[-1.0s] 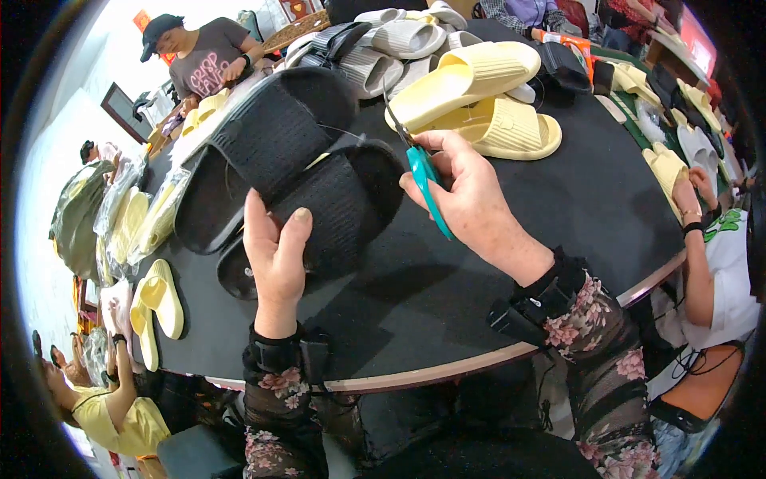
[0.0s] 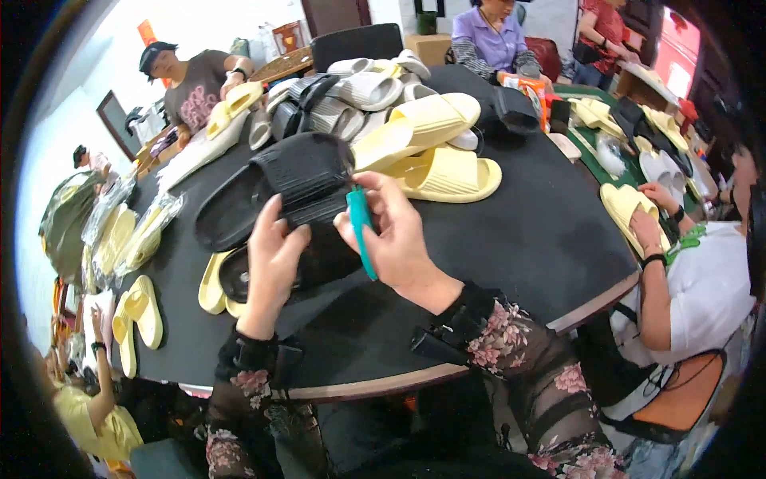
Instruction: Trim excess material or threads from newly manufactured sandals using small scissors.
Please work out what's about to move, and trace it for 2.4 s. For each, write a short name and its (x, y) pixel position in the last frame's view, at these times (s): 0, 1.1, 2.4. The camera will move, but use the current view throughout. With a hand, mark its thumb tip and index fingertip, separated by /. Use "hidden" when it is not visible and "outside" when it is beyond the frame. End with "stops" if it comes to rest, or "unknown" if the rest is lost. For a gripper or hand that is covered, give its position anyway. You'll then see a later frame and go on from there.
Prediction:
teal-handled scissors: (358, 213) (358, 219) (349, 249)
pair of black sandals: (287, 216) (501, 208) (501, 208)
pair of yellow sandals: (220, 285) (220, 285) (214, 228)
left hand: (305, 230)/(286, 198) (236, 227)/(240, 229) (241, 231)/(226, 199)
right hand: (343, 220)/(356, 180) (347, 230)/(354, 211) (346, 270)/(348, 235)

